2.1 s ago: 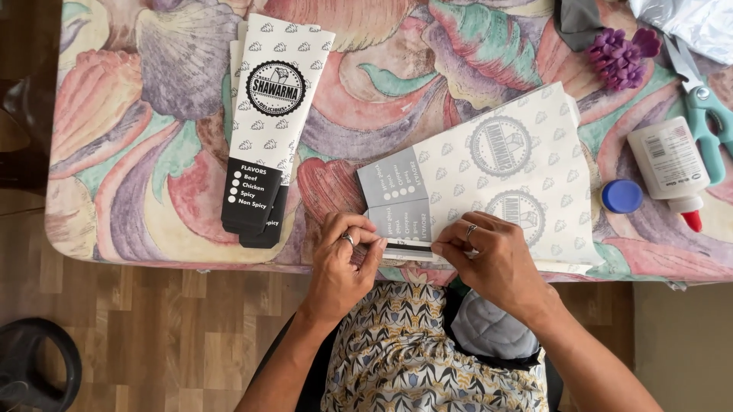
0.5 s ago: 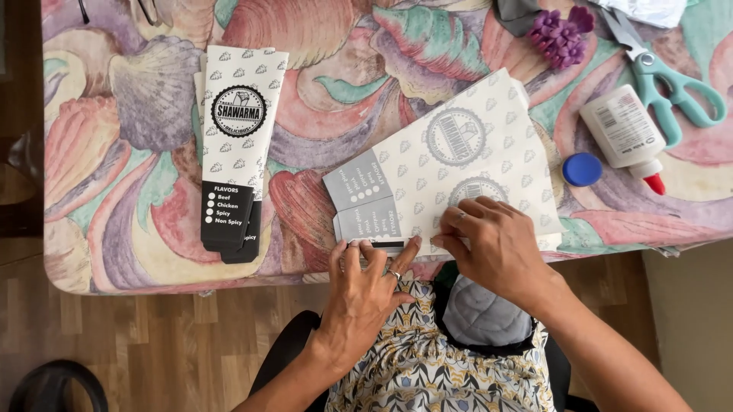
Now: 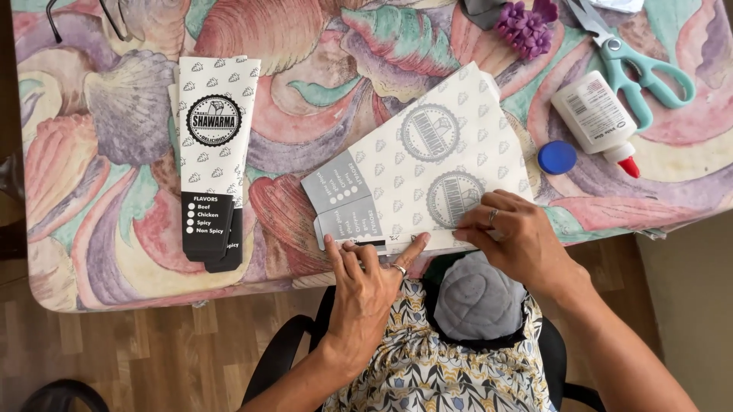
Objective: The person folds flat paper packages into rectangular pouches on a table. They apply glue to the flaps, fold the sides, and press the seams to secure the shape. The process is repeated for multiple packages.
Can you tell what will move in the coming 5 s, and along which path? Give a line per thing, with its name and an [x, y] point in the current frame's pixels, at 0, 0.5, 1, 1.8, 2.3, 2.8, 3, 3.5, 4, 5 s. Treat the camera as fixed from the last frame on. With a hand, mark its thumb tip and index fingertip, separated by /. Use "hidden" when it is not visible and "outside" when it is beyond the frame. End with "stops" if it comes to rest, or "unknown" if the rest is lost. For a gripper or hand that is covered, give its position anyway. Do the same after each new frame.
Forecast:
printed shawarma paper wrapper: [421, 174] [427, 178] [425, 175] [417, 178] [416, 179] [416, 178] [414, 181] [409, 183] [405, 184] [399, 187]
small blue-lidded jar: [557, 158] [557, 158] [557, 158] [536, 187] [500, 232] [452, 241] [534, 236] [491, 236] [381, 250] hidden
left hand: [364, 255]/[426, 234] [376, 254]/[438, 232] [368, 256]/[437, 234] [377, 253]/[437, 230] [378, 258]/[434, 232] [387, 263]/[435, 231] [380, 258]/[438, 233] [380, 254]/[436, 227] [366, 264]/[372, 242] [351, 255]/[362, 243]
right hand: [456, 231]/[463, 229] [491, 232]/[491, 230] [487, 228]/[497, 218] [520, 198]/[530, 173] [500, 252]/[493, 231] [450, 261]/[442, 241] [529, 251]/[527, 234] [491, 248]/[485, 234] [386, 262]/[375, 247] [412, 245]/[403, 249]

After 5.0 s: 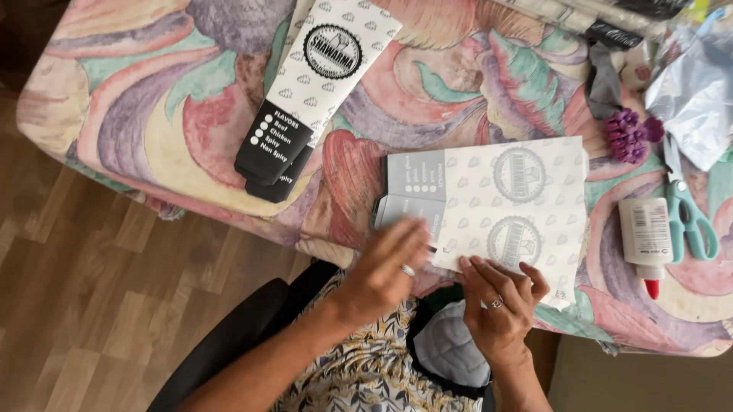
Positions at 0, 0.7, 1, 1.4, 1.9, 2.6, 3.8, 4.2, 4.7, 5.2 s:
printed shawarma paper wrapper: [484, 209] [485, 213] [492, 212] [494, 215] [488, 222] [491, 215] [491, 229] stops
left hand: [405, 247]/[427, 243] [358, 204]/[364, 182] [386, 235]/[398, 232] [393, 235]/[379, 247] [439, 278]/[436, 258] [456, 276]/[440, 234] [424, 224]/[411, 230] [408, 226]/[401, 228] [405, 221]/[395, 226] [407, 215]/[413, 214]
right hand: [465, 266]/[462, 266] [456, 272]/[460, 261] [471, 270]/[466, 260] [464, 263]/[470, 260] [500, 255]/[500, 259] [480, 203]/[480, 216] [469, 247]/[465, 251] [487, 257]/[479, 255] [536, 288]/[535, 281] [531, 278]/[536, 272]

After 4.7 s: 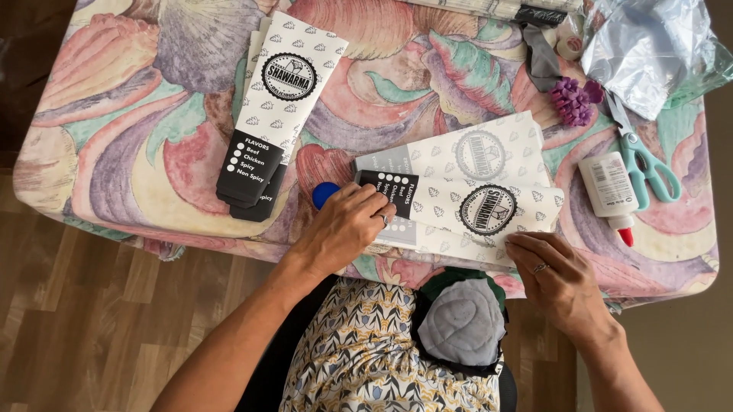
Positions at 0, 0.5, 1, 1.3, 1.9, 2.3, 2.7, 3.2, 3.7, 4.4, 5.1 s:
small blue-lidded jar: [326, 196] [326, 196] [326, 196] [326, 196] [326, 196] [326, 196] [335, 196] [440, 196] [538, 196] [534, 225] [529, 256]
left hand: [382, 215]/[373, 221] [382, 209]/[387, 207] [376, 205]/[388, 204] [387, 209]/[394, 213] [416, 242]/[430, 217] [438, 272]/[446, 224] [421, 256]/[438, 228] [408, 262]/[439, 232] [403, 248]/[442, 228] [412, 260]/[447, 227] [419, 258]/[448, 234]
right hand: [511, 254]/[508, 247] [507, 246]/[508, 239] [511, 258]/[509, 251] [515, 258]/[505, 250] [485, 275]/[486, 243] [455, 235]/[459, 218] [318, 210]/[314, 195] [373, 185]/[363, 172] [532, 205]/[528, 190] [473, 190]/[463, 175] [518, 264]/[521, 253]

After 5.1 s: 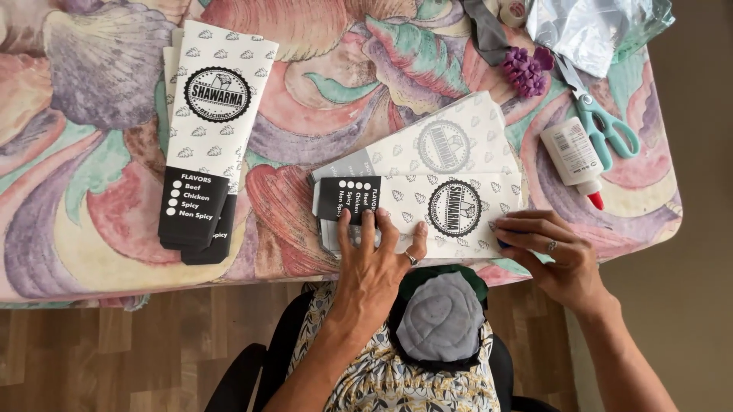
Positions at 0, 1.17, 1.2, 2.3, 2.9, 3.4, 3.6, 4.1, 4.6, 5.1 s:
printed shawarma paper wrapper: [424, 207] [423, 211] [422, 209] [195, 131] [213, 131] stops
printed shawarma paper wrapper: [419, 162] [419, 162] [419, 162] [419, 162] [419, 162] [423, 188] stops
small blue-lidded jar: [505, 238] [501, 246] [508, 246] [561, 213] stops
left hand: [397, 257]/[422, 230] [420, 266]/[416, 227] [415, 265]/[415, 228] [241, 161]/[184, 156] [266, 183]/[221, 154] [374, 252]/[374, 239] [370, 249]/[370, 238] [377, 254]/[375, 241] [375, 252]/[373, 240] [370, 242]/[367, 232]
right hand: [496, 248]/[497, 237] [498, 254]/[497, 242] [502, 255]/[500, 242] [489, 269]/[490, 245] [496, 263]/[489, 245] [496, 248]/[496, 242] [495, 247]/[495, 243] [497, 249]/[497, 242] [495, 251]/[494, 241] [491, 255]/[492, 247]

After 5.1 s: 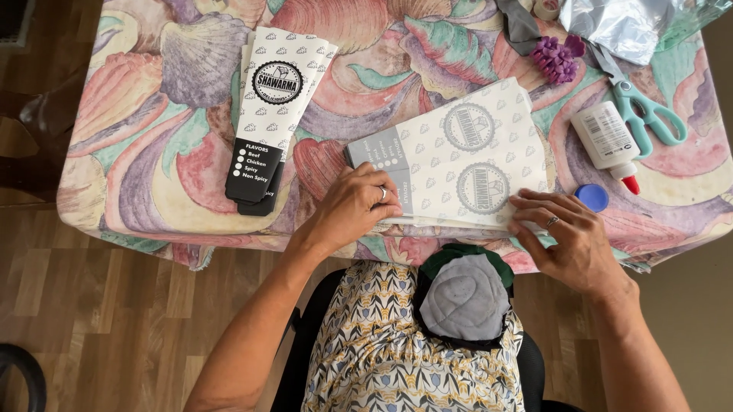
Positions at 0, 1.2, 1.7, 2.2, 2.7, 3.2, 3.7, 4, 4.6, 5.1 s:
printed shawarma paper wrapper: [450, 165] [448, 153] [446, 152] [450, 154] [456, 154] [460, 159] [466, 159] [468, 160] stops
left hand: [397, 213]/[395, 204] [369, 211]/[365, 209] [370, 200]/[361, 209] [371, 206]/[362, 207] [384, 240]/[391, 235] [421, 263]/[424, 219] [431, 269]/[436, 220] [425, 279]/[445, 214] [426, 272]/[472, 214] [428, 267]/[473, 213]
right hand: [510, 226]/[512, 219] [422, 205]/[419, 213] [419, 200]/[423, 205] [426, 209]/[423, 207] [426, 204]/[432, 206] [454, 206]/[455, 209] [468, 212]/[476, 217] [488, 214]/[495, 214] [525, 218]/[525, 217] [511, 220]/[529, 214]

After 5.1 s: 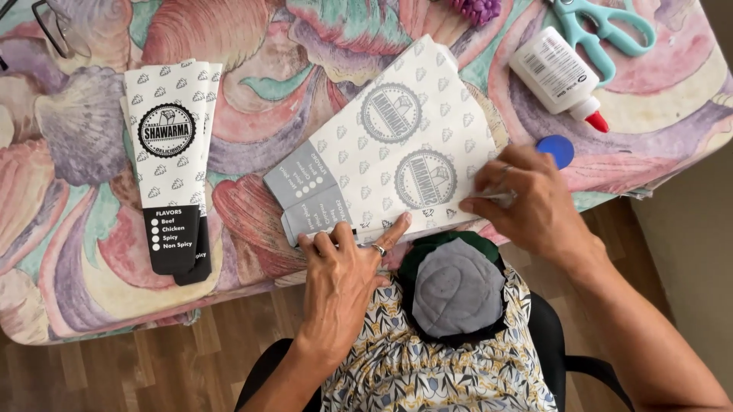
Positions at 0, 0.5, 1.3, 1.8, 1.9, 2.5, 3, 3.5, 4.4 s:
printed shawarma paper wrapper: [386, 162] [386, 159] [376, 159] [372, 158] [376, 156] [376, 158] [371, 159] [360, 165] [367, 175]
small blue-lidded jar: [554, 151] [554, 144] [445, 208] [554, 171] [490, 193] [430, 212] [431, 216] [393, 220] [385, 219]
left hand: [389, 276]/[410, 215] [388, 275]/[408, 211] [358, 242]/[406, 209] [355, 243]/[404, 208] [364, 243]/[408, 207] [357, 248]/[405, 206] [359, 244]/[401, 208] [340, 253]/[339, 221] [385, 241]/[375, 246]
right hand: [458, 206]/[477, 192] [533, 159]/[542, 154] [433, 226]/[419, 204] [530, 173]/[538, 157] [472, 200]/[472, 184] [419, 229]/[408, 208] [418, 235]/[408, 216] [370, 238]/[359, 223] [393, 233]/[385, 229]

